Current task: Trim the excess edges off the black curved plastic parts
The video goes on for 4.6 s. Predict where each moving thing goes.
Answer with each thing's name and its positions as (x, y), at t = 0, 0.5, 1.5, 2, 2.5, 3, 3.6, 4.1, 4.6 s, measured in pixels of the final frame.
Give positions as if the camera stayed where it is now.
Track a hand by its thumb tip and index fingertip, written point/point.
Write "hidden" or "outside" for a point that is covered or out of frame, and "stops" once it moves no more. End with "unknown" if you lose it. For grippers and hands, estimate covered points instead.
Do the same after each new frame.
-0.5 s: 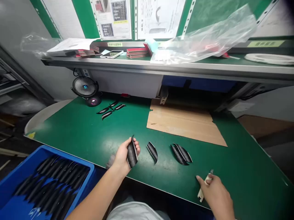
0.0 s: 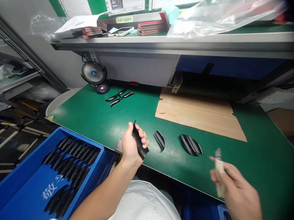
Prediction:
black curved plastic part: (139, 142) (139, 143) (138, 143) (137, 143) (135, 137) (141, 132) (143, 130) (146, 128) (146, 128)
black curved plastic part: (160, 141) (160, 141) (160, 141) (160, 141) (160, 141) (159, 140) (146, 138) (143, 141) (142, 142)
cream utility knife: (220, 174) (168, 169) (158, 165) (166, 164) (169, 169) (168, 149) (178, 161) (161, 165) (158, 163)
left hand: (131, 123)/(137, 129) (130, 122)/(137, 130) (129, 124)/(138, 135) (129, 125)/(134, 129) (137, 128)/(136, 126) (143, 122)/(142, 122) (142, 120)/(146, 124) (136, 118)/(141, 128) (133, 121)/(141, 132)
right hand: (215, 169)/(209, 161) (163, 167)/(157, 155) (154, 162)/(150, 167) (158, 163)/(159, 154) (162, 161)/(161, 166) (167, 147)/(164, 146) (173, 159)/(168, 145) (157, 162)/(153, 172) (157, 161)/(151, 163)

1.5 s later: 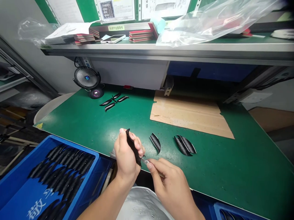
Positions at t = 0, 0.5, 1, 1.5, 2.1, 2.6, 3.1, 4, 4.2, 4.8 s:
black curved plastic part: (133, 147) (133, 147) (131, 141) (137, 135) (139, 133) (141, 131) stops
black curved plastic part: (155, 143) (155, 143) (155, 143) (155, 142) (142, 142) (138, 144) (137, 145) (142, 146) (136, 141) (131, 133)
cream utility knife: (154, 168) (162, 166) (165, 171) (164, 151) (173, 163) (157, 168) (154, 166) (160, 160) (164, 175) (181, 164)
left hand: (124, 128)/(133, 139) (124, 129)/(129, 133) (132, 132)/(131, 130) (138, 125)/(138, 126) (137, 123)/(141, 128) (131, 122)/(137, 132) (128, 125)/(136, 135) (134, 126)/(137, 132) (133, 131)/(133, 129) (131, 124)/(131, 126)
right hand: (150, 165)/(147, 171) (154, 166)/(155, 156) (158, 163)/(157, 169) (163, 149)/(160, 149) (168, 161)/(163, 148) (153, 165)/(149, 175) (153, 164)/(148, 166) (148, 154)/(148, 165) (158, 166)/(156, 174) (175, 160)/(177, 165)

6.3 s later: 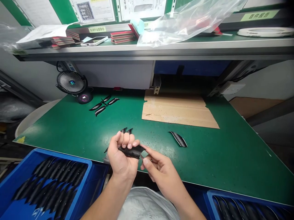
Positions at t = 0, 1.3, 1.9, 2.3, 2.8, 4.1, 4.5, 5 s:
black curved plastic part: (130, 151) (130, 152) (129, 142) (135, 137) (138, 141) (142, 159) stops
cream utility knife: (151, 161) (167, 171) (160, 169) (171, 173) (187, 158) (152, 175) (152, 172) (153, 170)
left hand: (122, 132)/(119, 147) (123, 134)/(120, 147) (122, 127)/(119, 137) (130, 129)/(129, 132) (132, 131)/(133, 134) (145, 141)/(142, 147) stops
right hand: (143, 158)/(139, 144) (154, 162)/(144, 151) (153, 161)/(149, 163) (153, 165)/(156, 176) (174, 141)/(171, 137) (150, 176)/(143, 154) (151, 174)/(144, 153) (154, 173)/(145, 153)

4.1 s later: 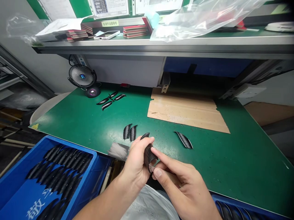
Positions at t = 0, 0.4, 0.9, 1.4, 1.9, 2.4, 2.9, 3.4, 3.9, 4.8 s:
black curved plastic part: (148, 154) (148, 155) (148, 153) (152, 147) (170, 146) stops
black curved plastic part: (184, 140) (184, 140) (184, 140) (184, 140) (184, 140) (152, 144) (140, 148) (140, 154) (141, 155) (151, 152)
cream utility knife: (158, 169) (159, 167) (160, 165) (167, 171) (192, 161) (172, 156) (158, 162) (158, 162) (160, 163) (173, 166)
left hand: (152, 137)/(148, 143) (152, 137)/(146, 141) (152, 135)/(148, 141) (148, 128)/(149, 135) (151, 138)/(148, 136) (147, 122)/(145, 133) (129, 132)/(127, 143) (131, 140)/(127, 151) (133, 140)/(129, 151) (143, 135)/(144, 143)
right hand: (157, 171)/(151, 149) (158, 169)/(151, 148) (160, 168)/(153, 148) (155, 164)/(156, 159) (189, 155)/(185, 147) (165, 152)/(159, 146) (152, 158)/(145, 145) (153, 159)/(144, 151) (157, 161)/(147, 160) (161, 159)/(159, 156)

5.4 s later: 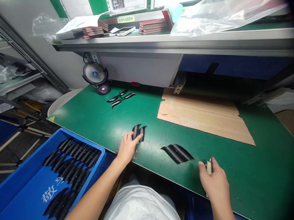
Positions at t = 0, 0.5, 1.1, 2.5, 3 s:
black curved plastic part: (142, 133) (142, 133) (142, 133) (135, 157) (134, 158)
black curved plastic part: (135, 131) (145, 160) (127, 150) (132, 132) (132, 132)
cream utility knife: (209, 168) (201, 170) stops
left hand: (135, 142)/(141, 135) (143, 160)/(143, 158) (109, 131)/(111, 131) stops
right hand: (200, 161)/(211, 158) (153, 169)/(149, 155) (134, 154)/(130, 148) (131, 155)/(128, 147) (130, 156)/(128, 147)

